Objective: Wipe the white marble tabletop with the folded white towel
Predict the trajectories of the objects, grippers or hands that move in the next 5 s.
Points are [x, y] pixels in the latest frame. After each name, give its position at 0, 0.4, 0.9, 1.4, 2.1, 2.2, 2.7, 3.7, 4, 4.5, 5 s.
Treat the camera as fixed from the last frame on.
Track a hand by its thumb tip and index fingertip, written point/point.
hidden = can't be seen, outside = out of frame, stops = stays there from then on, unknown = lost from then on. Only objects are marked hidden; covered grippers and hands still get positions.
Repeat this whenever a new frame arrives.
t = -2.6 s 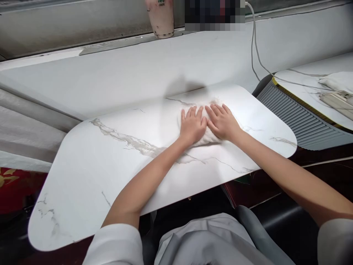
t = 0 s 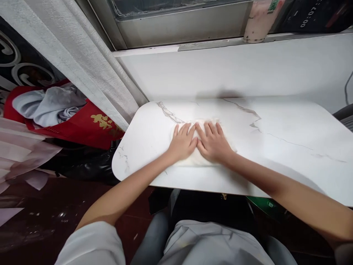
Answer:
folded white towel: [199, 144] [187, 114] [186, 109] [178, 137] [163, 162] [157, 146] [156, 114] [148, 154] [150, 164] [151, 142] [162, 113]
left hand: [195, 137]/[196, 127] [185, 107]/[186, 101] [183, 103]/[186, 98] [174, 132]/[177, 123] [158, 152]/[160, 140] [153, 140]/[155, 131] [151, 108]/[154, 103] [142, 145]/[147, 134] [144, 156]/[150, 142] [147, 136]/[153, 126] [159, 106]/[163, 101]
right hand: [198, 139]/[196, 124] [187, 108]/[187, 98] [186, 105]/[186, 96] [177, 135]/[177, 121] [159, 157]/[158, 139] [154, 144]/[154, 129] [154, 108]/[158, 103] [142, 149]/[150, 133] [144, 163]/[152, 144] [149, 139]/[154, 126] [161, 108]/[165, 100]

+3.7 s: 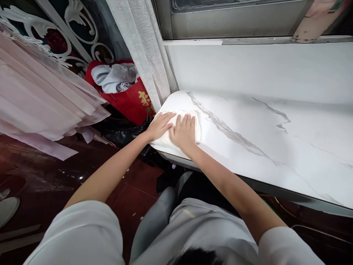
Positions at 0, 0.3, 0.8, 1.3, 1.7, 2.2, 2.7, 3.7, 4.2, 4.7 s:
folded white towel: [175, 132] [176, 139] [179, 123] [189, 101] [193, 99] [201, 125] [212, 149] [228, 103] [236, 130] [247, 164]
left hand: [172, 123]/[177, 115] [173, 132]/[178, 123] [177, 117]/[182, 110] [190, 94]/[193, 90] [192, 92]/[196, 89] [198, 119]/[201, 111] [210, 141]/[212, 129] [228, 96]/[231, 91] [235, 121]/[236, 112] [249, 155]/[252, 142]
right hand: [173, 126]/[180, 115] [174, 136]/[182, 123] [179, 120]/[184, 110] [191, 96]/[195, 90] [195, 94]/[198, 90] [201, 122]/[204, 112] [213, 144]/[216, 130] [231, 99]/[232, 92] [237, 124]/[238, 113] [250, 159]/[253, 142]

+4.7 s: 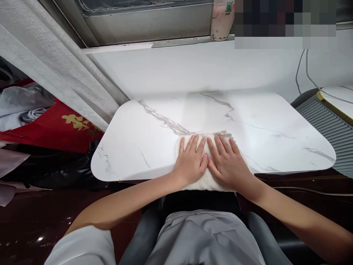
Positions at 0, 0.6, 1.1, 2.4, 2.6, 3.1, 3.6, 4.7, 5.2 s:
folded white towel: [206, 163] [207, 108] [208, 105] [232, 133] [231, 115] [228, 103] [233, 124] [246, 117] [247, 102]
left hand: [205, 153]/[206, 139] [204, 100]/[205, 95] [205, 98]/[205, 93] [233, 121]/[231, 113] [230, 106]/[229, 99] [227, 93]/[227, 89] [234, 116]/[231, 107] [248, 106]/[248, 100] [248, 92]/[246, 88]
right hand: [207, 157]/[207, 139] [207, 101]/[207, 95] [208, 98]/[207, 92] [235, 123]/[233, 112] [233, 107]/[231, 99] [230, 94]/[227, 89] [236, 117]/[234, 108] [250, 109]/[250, 100] [250, 93]/[247, 89]

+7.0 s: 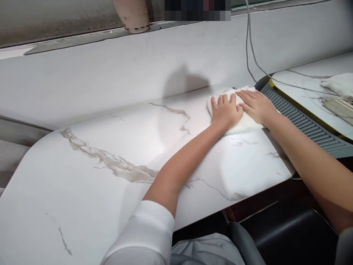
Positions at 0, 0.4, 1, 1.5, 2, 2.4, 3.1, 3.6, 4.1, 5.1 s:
folded white towel: [239, 111] [226, 100] [234, 136] [234, 173] [198, 124] [189, 108] [193, 150] [193, 193] [165, 144] [152, 135]
left hand: [236, 105]/[234, 97] [223, 94]/[222, 86] [233, 130]/[228, 116] [229, 168]/[223, 146] [196, 117]/[196, 106] [184, 100]/[185, 92] [189, 144]/[188, 129] [184, 188]/[183, 165] [151, 130]/[159, 125] [140, 127]/[144, 119]
right hand: [240, 104]/[236, 94] [226, 92]/[223, 84] [237, 130]/[232, 113] [232, 164]/[227, 141] [200, 116]/[199, 104] [189, 99]/[189, 91] [193, 144]/[193, 128] [189, 184]/[189, 160] [162, 135]/[162, 121] [148, 130]/[148, 116]

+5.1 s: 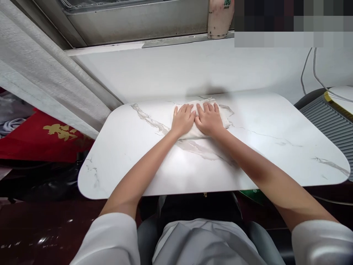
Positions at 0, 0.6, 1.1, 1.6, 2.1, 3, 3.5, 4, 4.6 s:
folded white towel: [197, 120] [193, 171] [170, 131] [163, 112] [158, 117] [130, 173] [128, 131] [129, 116] [121, 142]
left hand: [193, 110]/[194, 106] [188, 160]/[188, 146] [165, 118]/[170, 115] [157, 100]/[163, 99] [152, 106]/[158, 104] [121, 159]/[131, 147] [120, 120]/[128, 116] [123, 106]/[130, 102] [112, 134]/[121, 125]
right hand: [197, 114]/[198, 104] [189, 165]/[191, 144] [170, 123]/[171, 112] [166, 103]/[164, 99] [160, 112]/[161, 102] [125, 168]/[129, 147] [122, 127]/[126, 114] [125, 110]/[129, 101] [114, 140]/[119, 124]

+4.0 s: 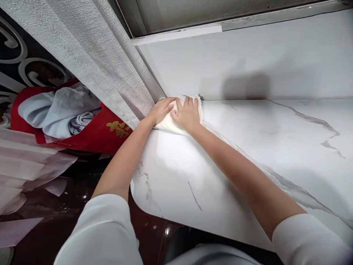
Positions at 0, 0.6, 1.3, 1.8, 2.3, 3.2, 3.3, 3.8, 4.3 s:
folded white towel: [176, 116] [171, 147] [170, 178] [182, 121] [186, 111] [227, 193] [235, 206] [234, 148] [245, 116]
left hand: [173, 104]/[178, 100] [166, 138]/[172, 127] [166, 166]/[169, 149] [182, 111]/[183, 106] [188, 100]/[188, 96] [224, 180]/[224, 158] [232, 189]/[232, 165] [234, 137]/[234, 124] [246, 103]/[245, 97]
right hand: [175, 110]/[179, 99] [166, 144]/[171, 127] [163, 175]/[169, 150] [181, 117]/[184, 105] [191, 103]/[191, 99] [230, 190]/[226, 162] [238, 200]/[233, 169] [239, 140]/[235, 123] [252, 105]/[248, 97]

